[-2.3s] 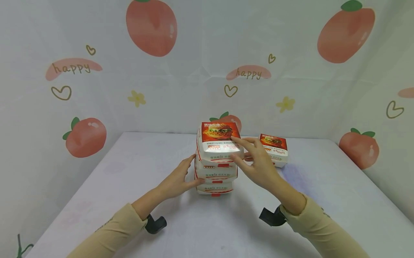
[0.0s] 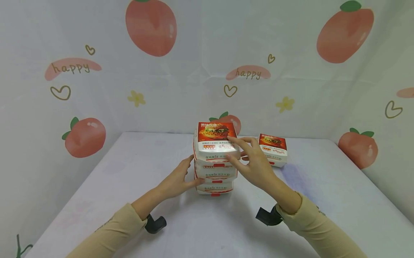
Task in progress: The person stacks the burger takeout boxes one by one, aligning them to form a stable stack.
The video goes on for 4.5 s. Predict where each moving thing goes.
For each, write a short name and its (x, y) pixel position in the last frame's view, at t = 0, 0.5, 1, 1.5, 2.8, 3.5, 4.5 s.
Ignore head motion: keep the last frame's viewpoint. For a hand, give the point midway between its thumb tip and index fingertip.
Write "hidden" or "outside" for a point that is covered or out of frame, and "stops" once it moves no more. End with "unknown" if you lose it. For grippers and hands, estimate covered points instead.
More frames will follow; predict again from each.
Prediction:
left hand: (197, 167) (197, 168) (197, 167) (197, 168) (193, 152) (195, 152) unknown
right hand: (226, 149) (226, 148) (227, 148) (237, 143) (280, 143) (276, 152) (276, 155)

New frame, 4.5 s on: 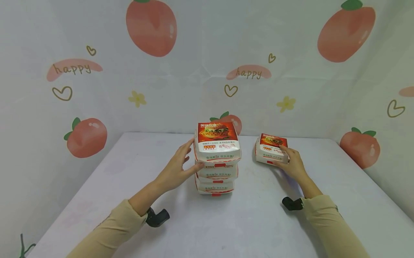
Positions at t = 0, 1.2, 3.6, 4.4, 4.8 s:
red and white burger box: (272, 149) (273, 146) (274, 126) (273, 118) (271, 117)
right hand: (277, 154) (279, 151) (281, 134) (281, 126) (280, 124)

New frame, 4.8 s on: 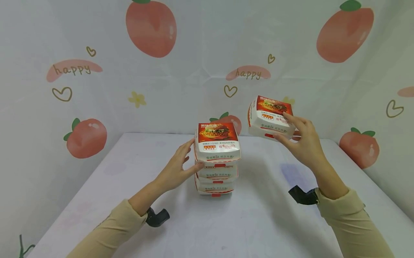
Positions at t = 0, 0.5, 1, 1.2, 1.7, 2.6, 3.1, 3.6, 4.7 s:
red and white burger box: (271, 118) (267, 114) (260, 112) (257, 112) (244, 114) (229, 117) (224, 118) (221, 118) (220, 121)
right hand: (279, 124) (275, 123) (268, 121) (265, 121) (253, 123) (238, 125) (233, 127) (230, 127) (229, 128)

